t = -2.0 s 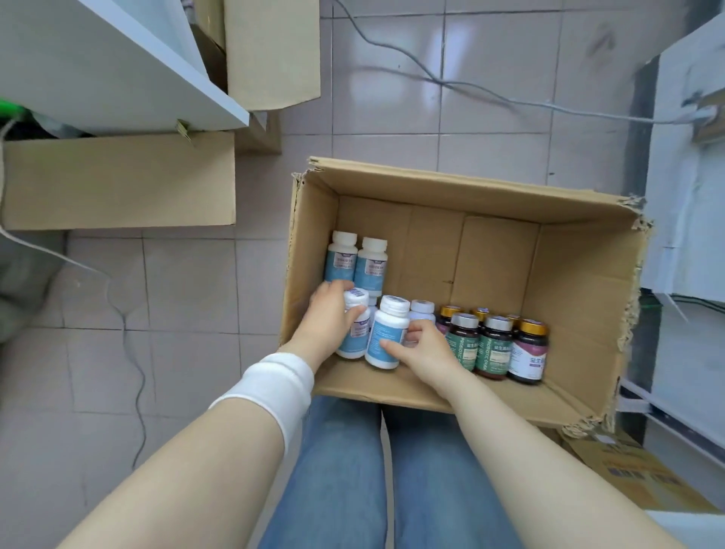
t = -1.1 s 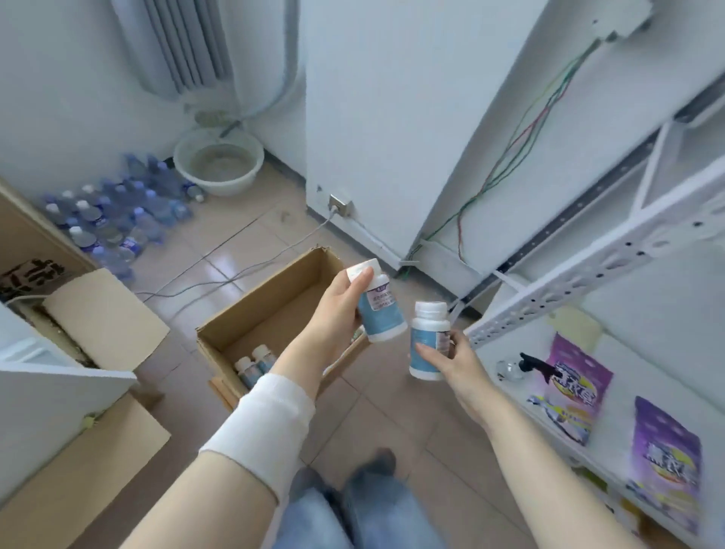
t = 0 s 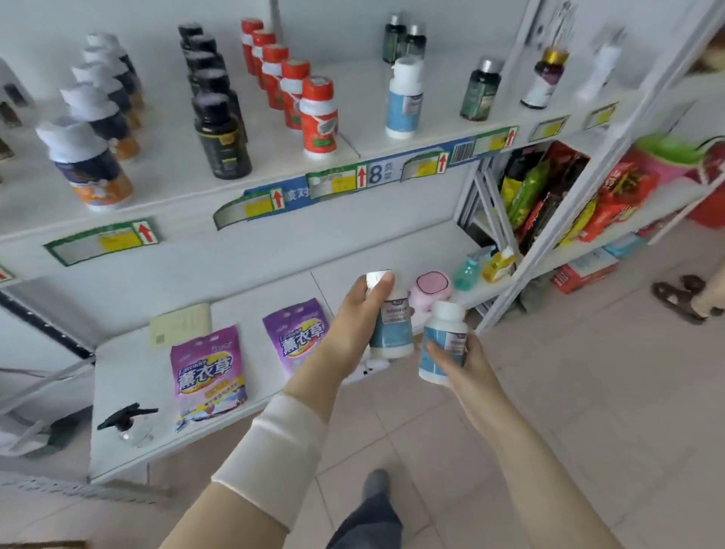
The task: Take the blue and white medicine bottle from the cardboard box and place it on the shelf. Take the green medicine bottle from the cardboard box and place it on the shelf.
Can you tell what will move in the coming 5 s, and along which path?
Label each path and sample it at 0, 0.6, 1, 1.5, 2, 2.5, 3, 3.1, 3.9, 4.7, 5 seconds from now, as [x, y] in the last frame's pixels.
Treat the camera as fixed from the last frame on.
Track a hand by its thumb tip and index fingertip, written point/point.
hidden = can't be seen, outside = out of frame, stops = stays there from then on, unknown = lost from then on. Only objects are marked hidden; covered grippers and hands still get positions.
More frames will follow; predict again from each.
blue and white medicine bottle: [390, 316] [443, 22] outside [337, 28] [333, 34] stops
blue and white medicine bottle: [443, 343] [498, 38] [408, 15] [353, 55] [349, 61] [351, 48] stops
left hand: [391, 274]/[399, 281] outside/[457, 12] outside [352, 25]/[338, 25] [346, 33]/[328, 24] outside outside outside outside outside outside
right hand: [425, 342]/[435, 326] [484, 38]/[479, 34] [396, 25]/[387, 20] [342, 68]/[343, 53] [340, 72]/[343, 54] outside outside outside outside outside outside

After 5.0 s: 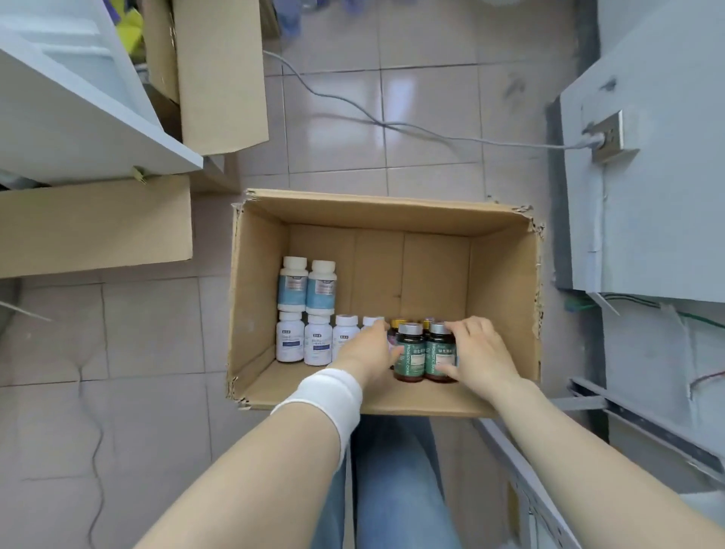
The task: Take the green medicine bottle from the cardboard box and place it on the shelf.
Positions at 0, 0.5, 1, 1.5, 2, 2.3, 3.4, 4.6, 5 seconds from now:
green medicine bottle with silver cap: [409, 352] [406, 346] [424, 287] hidden hidden hidden hidden hidden hidden
green medicine bottle with silver cap: [441, 352] [442, 352] [507, 350] outside hidden hidden hidden hidden hidden
left hand: [401, 345]/[385, 328] [420, 329]/[399, 321] [440, 244]/[428, 249] unknown
right hand: [434, 361]/[446, 318] [435, 361]/[437, 316] [490, 354]/[521, 302] outside unknown

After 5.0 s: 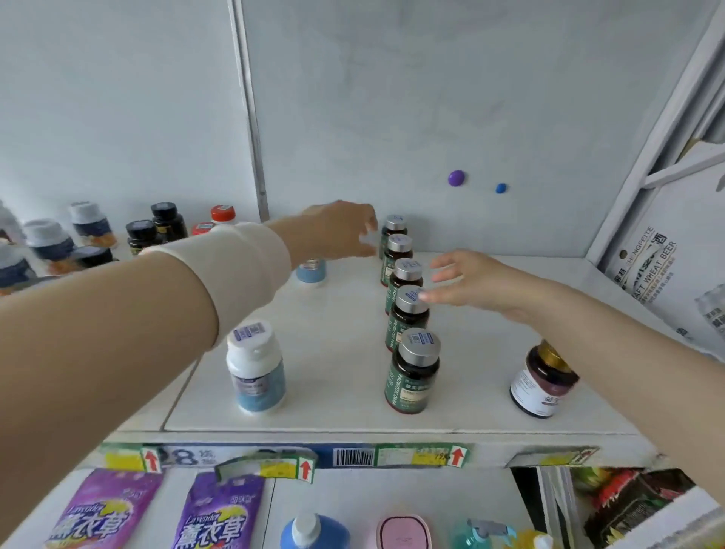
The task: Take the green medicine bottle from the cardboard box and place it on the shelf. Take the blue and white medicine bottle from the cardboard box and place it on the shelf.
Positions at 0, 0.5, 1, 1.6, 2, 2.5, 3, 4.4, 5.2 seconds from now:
left hand: [378, 248]/[374, 227] outside unknown
right hand: [413, 299]/[422, 268] outside/[26, 240] outside outside outside outside outside outside outside

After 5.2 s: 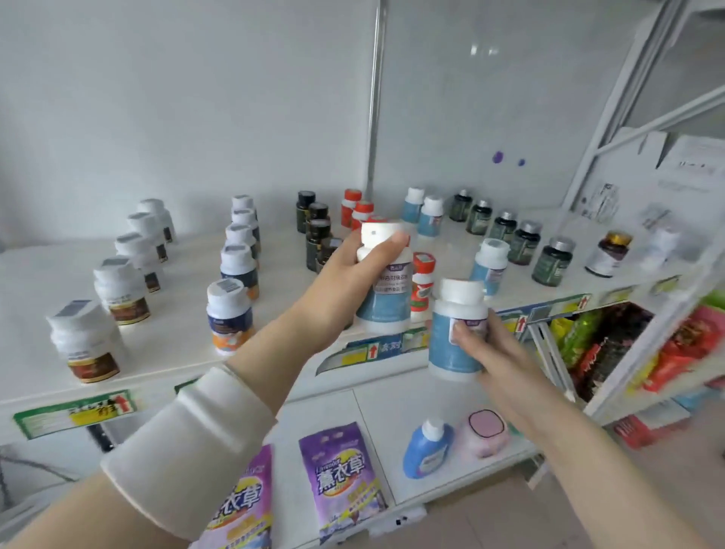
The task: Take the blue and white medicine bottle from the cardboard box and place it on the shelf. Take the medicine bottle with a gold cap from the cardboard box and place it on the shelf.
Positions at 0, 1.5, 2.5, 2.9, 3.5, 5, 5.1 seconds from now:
blue and white medicine bottle: [384, 277] [449, 221] stops
blue and white medicine bottle: [459, 329] [458, 246] [462, 239] stops
left hand: [405, 235]/[408, 235] [462, 220]/[445, 212] [265, 192]/[232, 175] unknown
right hand: [450, 329]/[443, 302] [453, 257]/[454, 237] [320, 199]/[302, 175] outside outside outside outside

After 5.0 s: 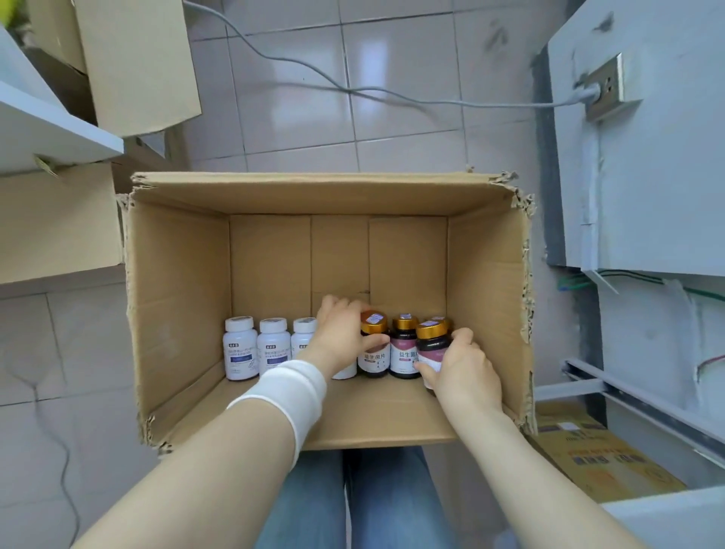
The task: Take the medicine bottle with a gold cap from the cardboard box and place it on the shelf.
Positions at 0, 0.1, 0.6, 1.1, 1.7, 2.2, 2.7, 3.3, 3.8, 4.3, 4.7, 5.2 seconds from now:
dark medicine bottle with gold cap: [433, 352] [436, 352] outside hidden hidden hidden hidden hidden hidden hidden hidden hidden
left hand: [388, 330]/[368, 303] [380, 328]/[362, 304] [415, 500]/[404, 383] unknown
right hand: [418, 357]/[453, 335] [415, 355]/[453, 335] outside unknown

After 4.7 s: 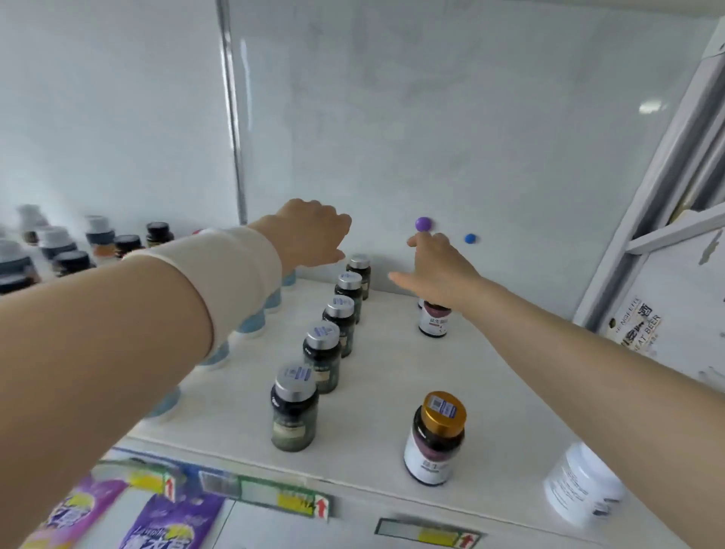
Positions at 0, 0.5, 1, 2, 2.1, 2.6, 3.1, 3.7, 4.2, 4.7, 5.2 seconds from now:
left hand: [345, 243]/[342, 221] outside outside outside outside outside outside outside outside outside outside
right hand: [387, 271]/[410, 240] outside outside outside outside outside outside outside outside outside outside

